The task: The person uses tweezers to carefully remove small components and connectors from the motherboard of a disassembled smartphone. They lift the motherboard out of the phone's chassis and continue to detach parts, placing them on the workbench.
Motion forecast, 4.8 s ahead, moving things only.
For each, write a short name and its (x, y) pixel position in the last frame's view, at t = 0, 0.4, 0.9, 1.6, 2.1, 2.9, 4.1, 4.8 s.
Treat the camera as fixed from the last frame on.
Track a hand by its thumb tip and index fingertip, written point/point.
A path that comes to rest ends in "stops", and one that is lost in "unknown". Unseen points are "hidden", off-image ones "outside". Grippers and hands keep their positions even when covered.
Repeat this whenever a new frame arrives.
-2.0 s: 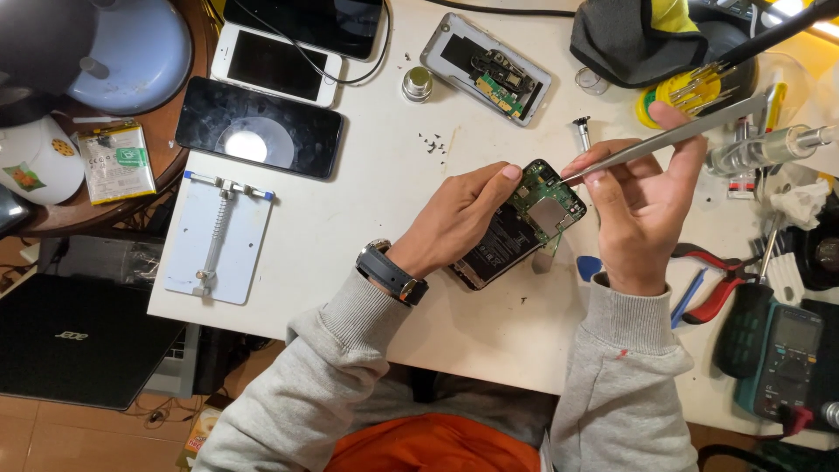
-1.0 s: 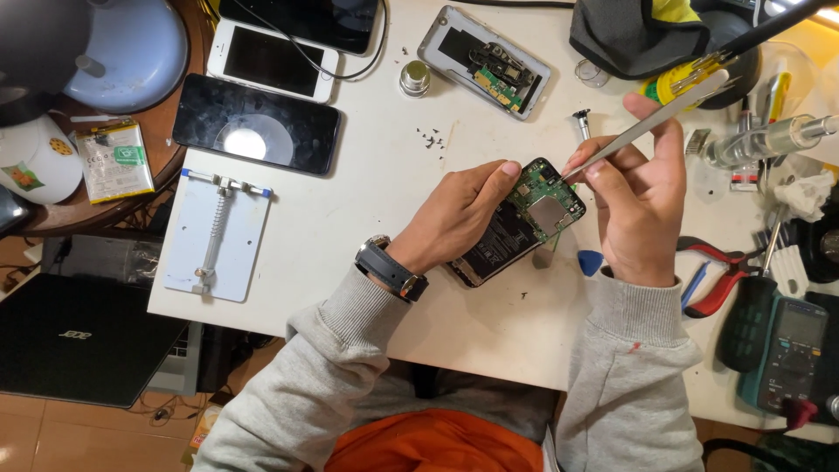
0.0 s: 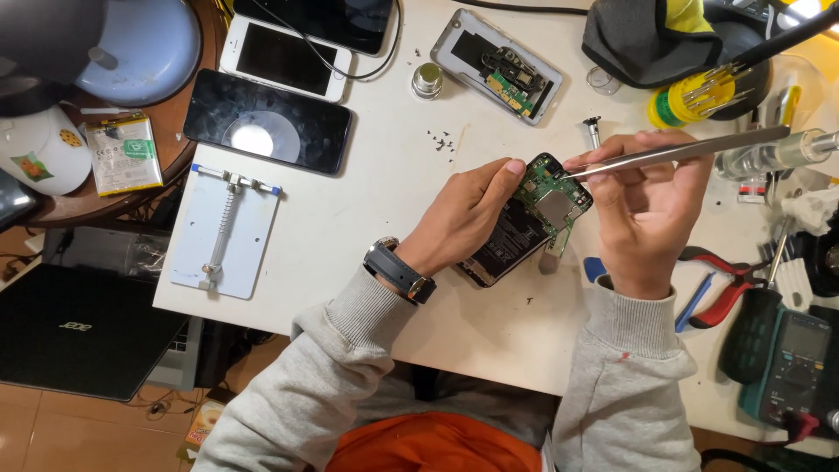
metal tweezers: (676, 152) (648, 172) (656, 138) (673, 140) (691, 144) (685, 158) (637, 143) (670, 157)
green phone motherboard: (552, 194) (547, 190) (551, 200) (557, 195) (553, 181) (550, 176) (553, 186) (549, 173)
left hand: (519, 162)/(495, 199) (518, 161)/(492, 200) (521, 168)/(500, 206) (522, 163)/(493, 198) (515, 154)/(484, 188) (509, 148)/(485, 185) (515, 155)/(485, 191) (513, 159)/(537, 136)
right hand: (597, 167)/(641, 146) (588, 171)/(616, 161) (594, 167)/(624, 141) (609, 163)/(644, 138) (617, 158)/(655, 142) (604, 163)/(640, 153) (591, 173)/(606, 153) (629, 155)/(640, 147)

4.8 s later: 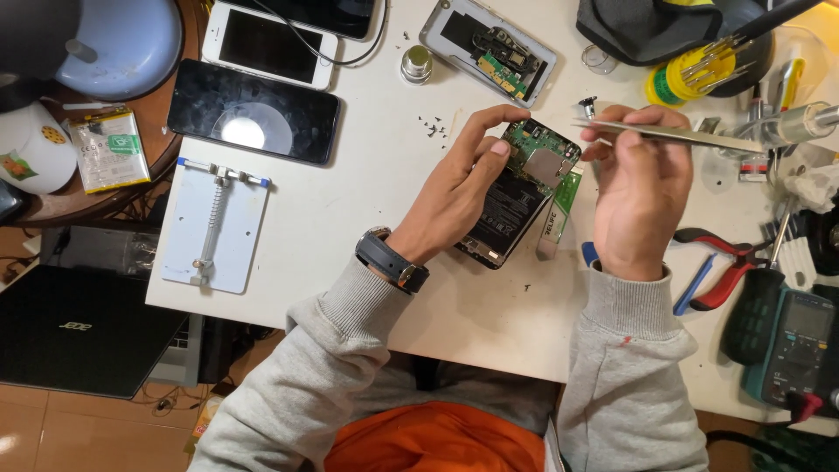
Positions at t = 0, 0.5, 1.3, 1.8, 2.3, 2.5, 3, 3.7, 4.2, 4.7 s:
metal tweezers: (666, 134) (655, 115) (623, 139) (623, 131) (610, 130) (610, 135) (626, 131) (671, 138) (646, 143) (634, 136)
opened smartphone chassis with battery: (516, 194) (519, 188) (521, 187) (523, 183) (519, 186) (517, 186) (516, 179) (502, 172) stops
green phone motherboard: (540, 155) (537, 145) (538, 148) (540, 145) (534, 147) (533, 145) (528, 139) (515, 123) stops
left hand: (502, 140)/(528, 116) (511, 152)/(526, 107) (523, 163)/(528, 92) (516, 171)/(531, 79) (518, 157)/(529, 88) (516, 153)/(527, 84) (503, 141)/(515, 86) (480, 120)/(493, 82) (478, 123)/(492, 81) (496, 154)/(498, 78)
right hand: (624, 134)/(635, 125) (618, 138)/(609, 147) (577, 142)/(583, 136) (577, 135)/(580, 130) (568, 143)/(570, 131) (565, 144)/(569, 130) (570, 141)/(586, 112) (676, 136)/(634, 141) (635, 131)/(620, 131) (627, 121)/(616, 125)

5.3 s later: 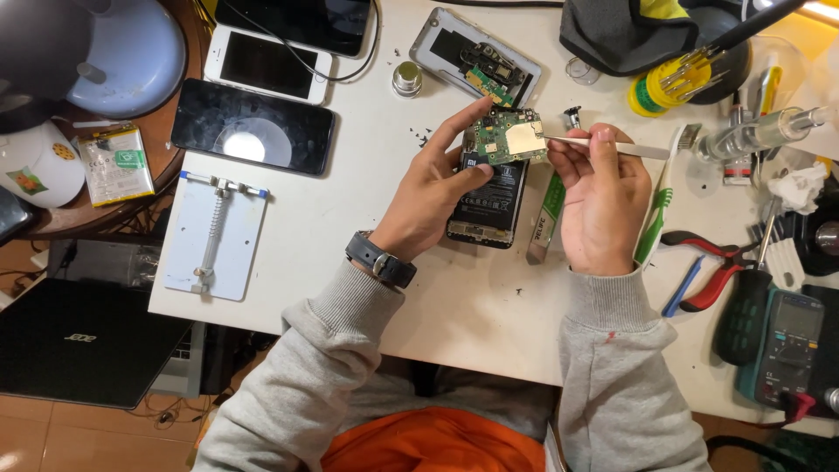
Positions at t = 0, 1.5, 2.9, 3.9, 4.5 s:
metal tweezers: (607, 146) (607, 149) (570, 126) (559, 137) (565, 137)
opened smartphone chassis with battery: (490, 184) (492, 191) (482, 181) (483, 208) (485, 205)
green phone motherboard: (505, 139) (512, 142) (496, 133) (513, 167) (515, 164)
left hand: (493, 173)/(489, 96) (494, 143)/(500, 91) (501, 158)/(478, 96) (520, 189)/(510, 115) (512, 176)/(509, 117)
right hand: (605, 133)/(591, 127) (618, 131)/(593, 133) (559, 144)/(555, 128) (545, 156)/(544, 153) (545, 150)/(543, 146)

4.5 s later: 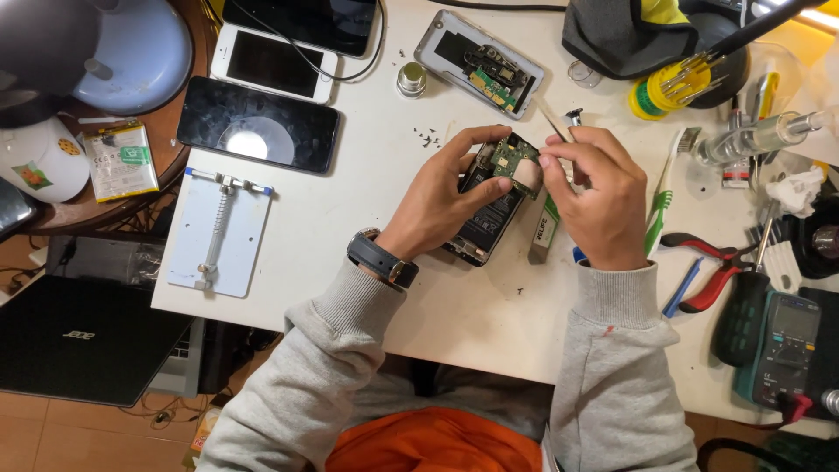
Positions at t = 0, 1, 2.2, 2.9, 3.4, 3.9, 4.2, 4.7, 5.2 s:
metal tweezers: (566, 138) (557, 151) (628, 132) (610, 139) (603, 150) stops
opened smartphone chassis with battery: (488, 205) (474, 172) (486, 186) stops
green phone motherboard: (518, 164) (490, 128) (507, 136) stops
left hand: (514, 176)/(512, 117) (487, 144)/(466, 92) (494, 153)/(485, 107) (499, 158)/(488, 114) (495, 157)/(481, 106) stops
right hand: (547, 150)/(545, 146) (556, 157)/(556, 140) (610, 132)/(622, 126) (576, 135)/(600, 133) (570, 134)/(592, 136) stops

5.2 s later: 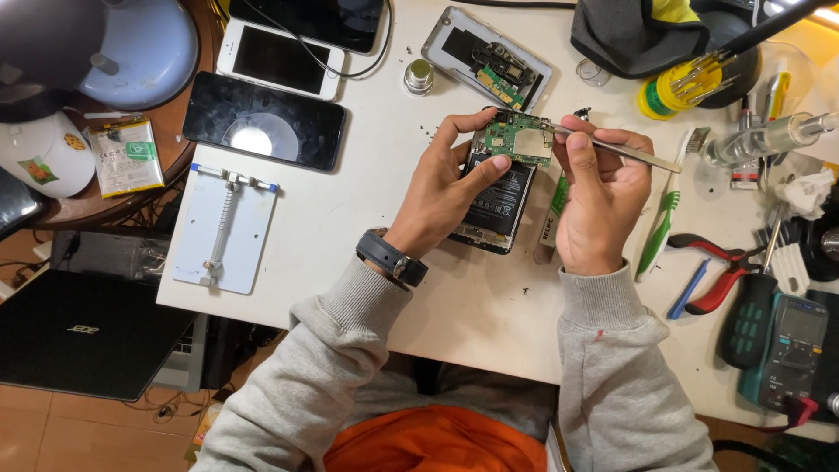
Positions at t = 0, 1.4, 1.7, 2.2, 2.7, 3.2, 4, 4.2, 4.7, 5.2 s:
metal tweezers: (612, 147) (609, 146) (603, 144) (662, 135) (574, 153) (665, 129) (660, 125) (657, 131) (642, 132) (668, 118)
opened smartphone chassis with battery: (494, 186) (494, 186) (494, 191) (501, 189) (497, 177) (504, 185) (494, 211) stops
green phone motherboard: (518, 139) (517, 139) (520, 143) (529, 149) (523, 142) (647, 96) (641, 98) (636, 96) (616, 99) (566, 125)
left hand: (502, 154)/(488, 105) (506, 159)/(494, 110) (505, 160)/(493, 112) (519, 165)/(511, 102) (512, 164)/(501, 103) (518, 178)/(494, 107) (512, 192)/(479, 151) (511, 194)/(480, 156) (501, 128)/(494, 107) (473, 105)/(479, 80)
right hand: (580, 133)/(602, 134) (578, 131)/(596, 134) (579, 130)/(597, 133) (640, 122)/(631, 115) (526, 172)/(555, 123) (675, 127)/(628, 107) (663, 123)/(618, 133) (657, 124)/(613, 133) (634, 133)/(590, 132) (585, 145)/(603, 108)

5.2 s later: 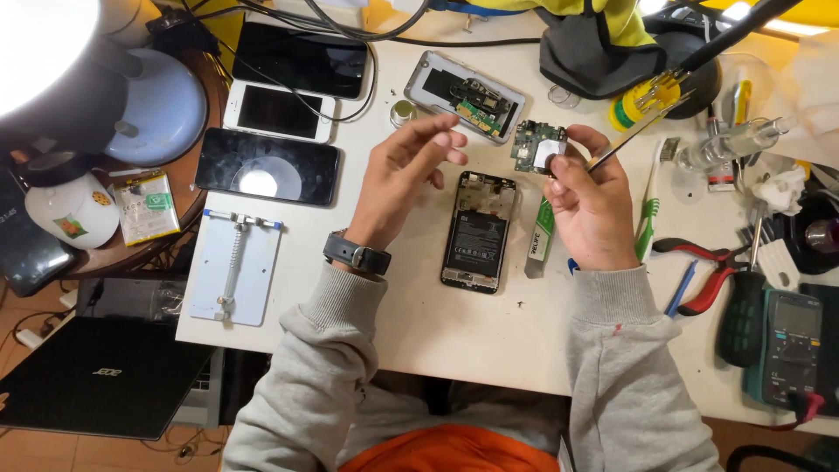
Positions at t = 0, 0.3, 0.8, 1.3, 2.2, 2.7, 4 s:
metal tweezers: (629, 135) (592, 154) (569, 159) (581, 155) (584, 148) (588, 155) (593, 161)
green phone motherboard: (539, 148) (509, 160) (501, 157) (510, 161) (513, 158) (520, 160) (528, 167)
left hand: (448, 139)/(453, 116) (487, 176)/(489, 153) (478, 163)/(475, 143) (485, 170)/(483, 145) (477, 164)/(478, 136) (481, 162)/(488, 156) (487, 169)/(496, 160)
right hand: (557, 165)/(570, 130) (532, 171)/(546, 141) (527, 171)/(535, 156) (537, 171)/(541, 159) (551, 166)/(543, 143) (554, 165)/(549, 173) (559, 165)/(562, 181)

